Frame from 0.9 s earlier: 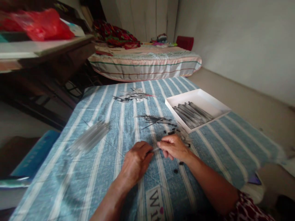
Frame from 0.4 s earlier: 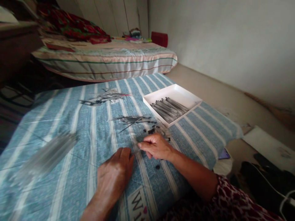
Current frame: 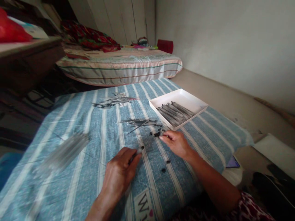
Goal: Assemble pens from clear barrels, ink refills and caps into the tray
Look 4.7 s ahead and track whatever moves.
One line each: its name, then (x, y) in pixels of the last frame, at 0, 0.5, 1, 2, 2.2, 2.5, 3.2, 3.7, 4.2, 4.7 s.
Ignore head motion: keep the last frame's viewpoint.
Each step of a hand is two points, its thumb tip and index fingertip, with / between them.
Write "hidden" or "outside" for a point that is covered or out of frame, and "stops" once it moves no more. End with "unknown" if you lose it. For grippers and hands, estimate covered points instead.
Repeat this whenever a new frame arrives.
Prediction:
clear pen with black end plug: (134, 157) (125, 152) (120, 152) (124, 154) (124, 154) (125, 153) (181, 111) hidden hidden hidden
small clear pen cap: hidden (165, 136) (154, 161) (143, 162) (142, 161) (142, 161) hidden hidden hidden hidden
clear pen barrel: hidden hidden hidden hidden hidden hidden hidden hidden (80, 149) (111, 151)
left hand: (140, 155)/(139, 157) (130, 148)/(132, 153) (124, 148)/(126, 151) (126, 148)/(128, 153) (126, 148)/(127, 153) (127, 148)/(128, 153) (118, 147)/(118, 148) (84, 158)/(83, 153) (84, 161)/(86, 158) (111, 153)/(114, 150)
right hand: (161, 138)/(163, 142) (166, 139)/(169, 137) (154, 160)/(157, 165) (145, 164)/(147, 170) (144, 164)/(144, 170) (143, 162)/(144, 168) (182, 114)/(185, 113) (151, 138)/(154, 139) (141, 131)/(142, 133) (142, 133)/(141, 136)

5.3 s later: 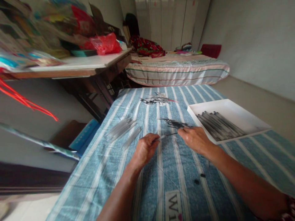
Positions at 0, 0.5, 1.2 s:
clear pen barrel: (157, 140) (160, 145) (164, 144)
left hand: (157, 141)/(161, 141) (164, 147)/(164, 149) (170, 147)/(169, 145)
right hand: (184, 134)/(181, 136) (180, 137)/(177, 139) (186, 138)/(188, 141)

